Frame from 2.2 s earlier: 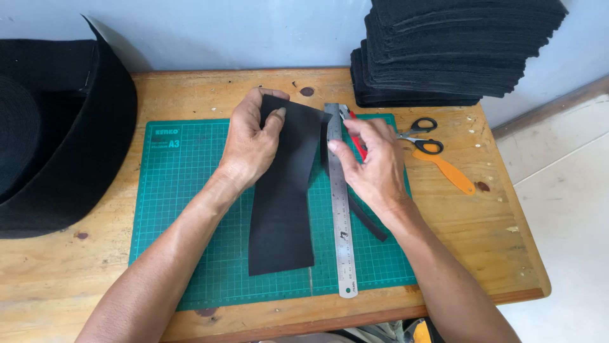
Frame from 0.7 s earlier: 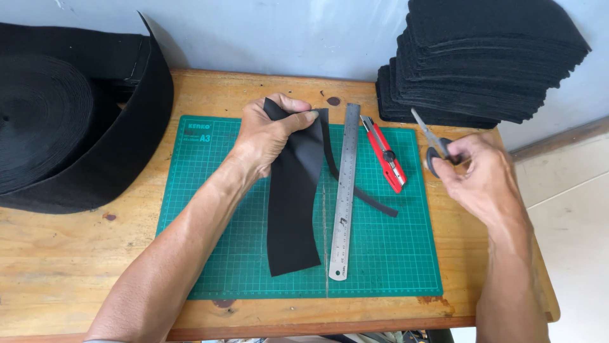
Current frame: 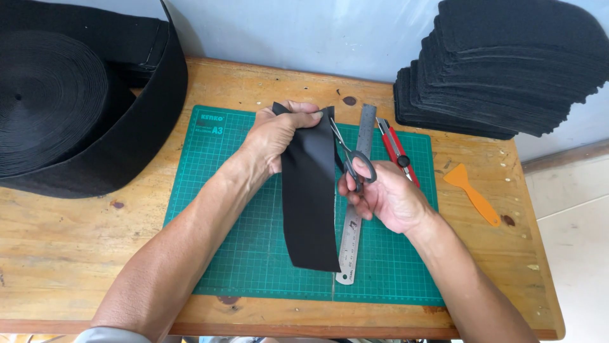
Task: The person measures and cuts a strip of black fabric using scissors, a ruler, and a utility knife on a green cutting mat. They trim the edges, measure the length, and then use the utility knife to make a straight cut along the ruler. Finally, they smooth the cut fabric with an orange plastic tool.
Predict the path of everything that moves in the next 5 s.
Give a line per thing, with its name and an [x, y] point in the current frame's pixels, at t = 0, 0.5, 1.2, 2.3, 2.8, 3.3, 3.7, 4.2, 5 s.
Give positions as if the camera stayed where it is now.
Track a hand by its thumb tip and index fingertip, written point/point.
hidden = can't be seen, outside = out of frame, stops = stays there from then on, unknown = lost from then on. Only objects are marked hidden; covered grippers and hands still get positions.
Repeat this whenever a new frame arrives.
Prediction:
black rectangular fabric piece: [309, 189] [311, 190] [318, 193] [319, 195] [316, 197] [307, 182] [265, 178] [258, 184] [259, 187]
thin black fabric offcut: [340, 164] [341, 165] hidden hidden hidden [366, 194] [328, 153] [382, 119] outside
black-handled scissors: [347, 152] [347, 152] [346, 147] [347, 145] [345, 147] [406, 121] [337, 143] [432, 87] [548, 295]
left hand: [321, 117]/[315, 109] [322, 118]/[316, 109] [326, 119]/[320, 110] [331, 122]/[324, 113] [329, 123]/[323, 115] [323, 109]/[313, 97] [287, 123]/[280, 103] [286, 137]/[276, 95] [314, 158]/[287, 78]
right hand: [354, 158]/[347, 186] [353, 157]/[348, 184] [342, 156]/[340, 174] [343, 155]/[340, 172] [339, 159]/[338, 176] [403, 137]/[377, 149] [340, 168]/[355, 139] [391, 106]/[415, 95] [552, 322]/[576, 305]

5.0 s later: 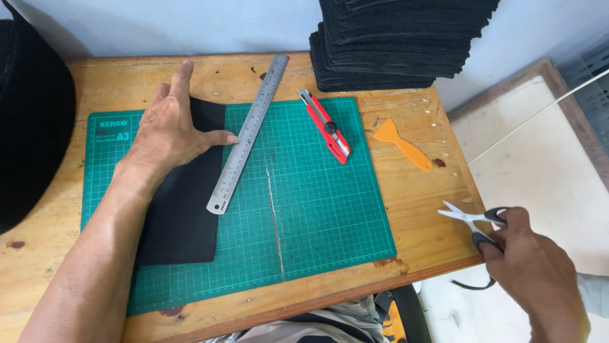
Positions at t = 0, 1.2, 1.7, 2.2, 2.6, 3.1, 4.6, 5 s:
black rectangular fabric piece: [185, 186] [186, 181] [188, 184] [169, 182] [185, 148] [224, 153] [207, 160] [218, 168]
black-handled scissors: [476, 222] [265, 54] [259, 76] [271, 136] [306, 100] [308, 110] [369, 148] [369, 148]
steel ruler: [249, 132] [249, 132] [244, 138] [272, 155] [272, 155] [272, 155] [302, 166] [329, 184]
red utility knife: [325, 127] [313, 123] [315, 112] stops
left hand: [236, 144]/[185, 63] [220, 129]/[175, 66] [200, 130]/[184, 102] [155, 129]/[154, 107] [191, 93]/[179, 74] [211, 104]/[206, 87] [167, 125]/[148, 89] [195, 124]/[156, 92]
right hand: [485, 245]/[504, 225] [277, 68]/[277, 36] [275, 94]/[273, 64] [286, 150]/[279, 124] [287, 123]/[297, 109] [297, 130]/[308, 114] [303, 179]/[306, 148] [337, 199]/[346, 176]

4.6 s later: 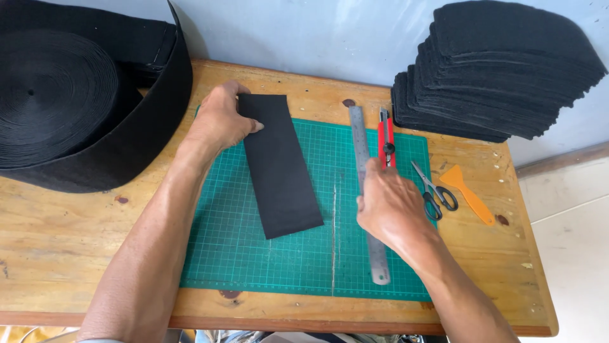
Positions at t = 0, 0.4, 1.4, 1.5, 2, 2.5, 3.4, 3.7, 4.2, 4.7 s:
black rectangular fabric piece: [279, 165] [289, 175] stops
steel ruler: [367, 191] [389, 214] [375, 217] [354, 211] [175, 218] [195, 247] [205, 250] stops
left hand: [257, 128]/[248, 94] [282, 132]/[258, 99] [346, 174]/[341, 178] [363, 163]/[350, 169] [235, 191]/[242, 187] [257, 232]/[255, 237] [260, 237]/[271, 238] [260, 237]/[268, 238] [256, 237]/[270, 237] [255, 238]/[270, 236]
right hand: [365, 203]/[373, 175] [395, 229]/[405, 210] [371, 221]/[372, 228] [352, 220]/[354, 225] [309, 256]/[293, 231] [323, 238]/[312, 209] [321, 234]/[318, 228] stops

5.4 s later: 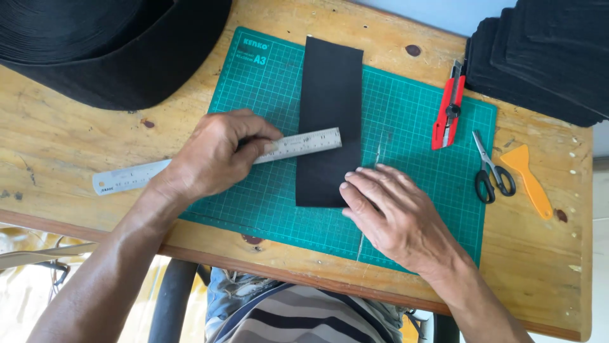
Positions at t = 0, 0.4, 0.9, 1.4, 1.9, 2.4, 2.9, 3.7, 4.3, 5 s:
black rectangular fabric piece: [330, 121] [325, 214] [322, 225] [322, 225] [322, 225] [322, 225] [322, 225] [322, 225] [341, 152] [341, 160]
steel ruler: [219, 161] [221, 128] [220, 129] [223, 141] [224, 139] [225, 139] [227, 138] [228, 97] [230, 95] [241, 96]
left hand: [266, 141]/[281, 139] [269, 107]/[284, 109] [272, 112]/[288, 108] [275, 127]/[291, 131] [270, 127]/[291, 128] [271, 127]/[290, 127] [266, 116]/[288, 116] [261, 64]/[268, 47] [254, 92]/[245, 64] [258, 92]/[267, 77]
right hand: [343, 207]/[343, 189] [338, 293]/[339, 291] [350, 265]/[366, 231] [336, 170]/[354, 123] [334, 175]/[347, 124] [333, 174]/[346, 126] [334, 176]/[348, 115] [340, 156]/[341, 124] [427, 132]/[433, 119] [420, 179]/[425, 171]

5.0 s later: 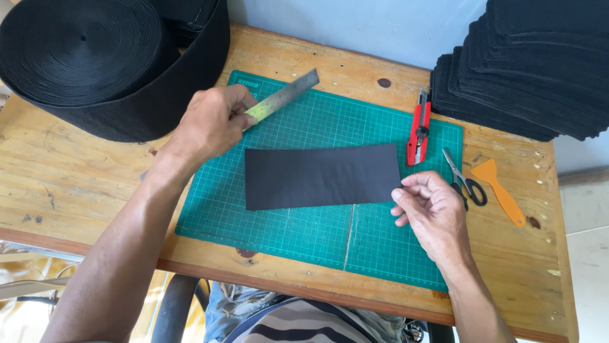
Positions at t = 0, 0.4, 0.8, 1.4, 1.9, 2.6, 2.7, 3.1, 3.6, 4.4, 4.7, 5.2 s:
steel ruler: [233, 126] [282, 192] [286, 192] [292, 193] [299, 194] [298, 195] [297, 196] [298, 195] [306, 195] [304, 193] [299, 149] [301, 139]
left hand: [248, 121]/[256, 109] [301, 182]/[316, 186] [305, 184]/[320, 182] [317, 190]/[331, 187] [283, 197]/[292, 184] [280, 196]/[291, 185] [281, 197]/[291, 186] [281, 197]/[292, 185] [284, 200]/[292, 181] [287, 191]/[289, 187] [282, 145]/[287, 146] [285, 132]/[297, 132]
right hand: [396, 192]/[401, 185] [405, 188]/[401, 185] [406, 187]/[397, 184] [399, 188]/[393, 177] [394, 188]/[395, 179] [402, 186]/[396, 180] [402, 187]/[395, 182] [402, 189]/[397, 185] [402, 188]/[399, 184] [407, 186]/[401, 189] [402, 148]/[400, 146] [370, 186]/[376, 176]

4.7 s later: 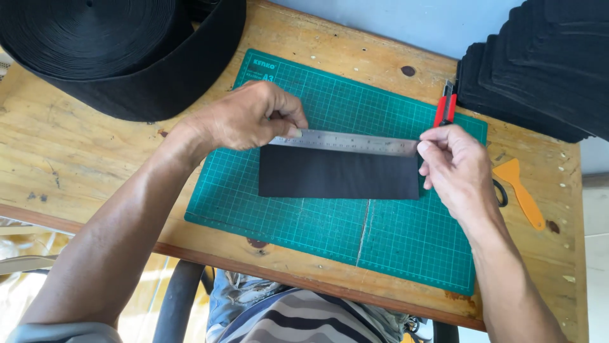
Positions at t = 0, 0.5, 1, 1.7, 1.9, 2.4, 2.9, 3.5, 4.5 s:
left hand: [297, 134]/[302, 135] [301, 120]/[314, 121] [299, 123]/[311, 122] [302, 128]/[308, 127] stops
right hand: [423, 143]/[420, 141] [386, 181]/[393, 171] [384, 183]/[393, 170] [383, 184]/[393, 170] [383, 185]/[393, 170] [383, 183]/[392, 171] [384, 182]/[393, 171] [383, 183]/[392, 170] [393, 185]/[396, 173]

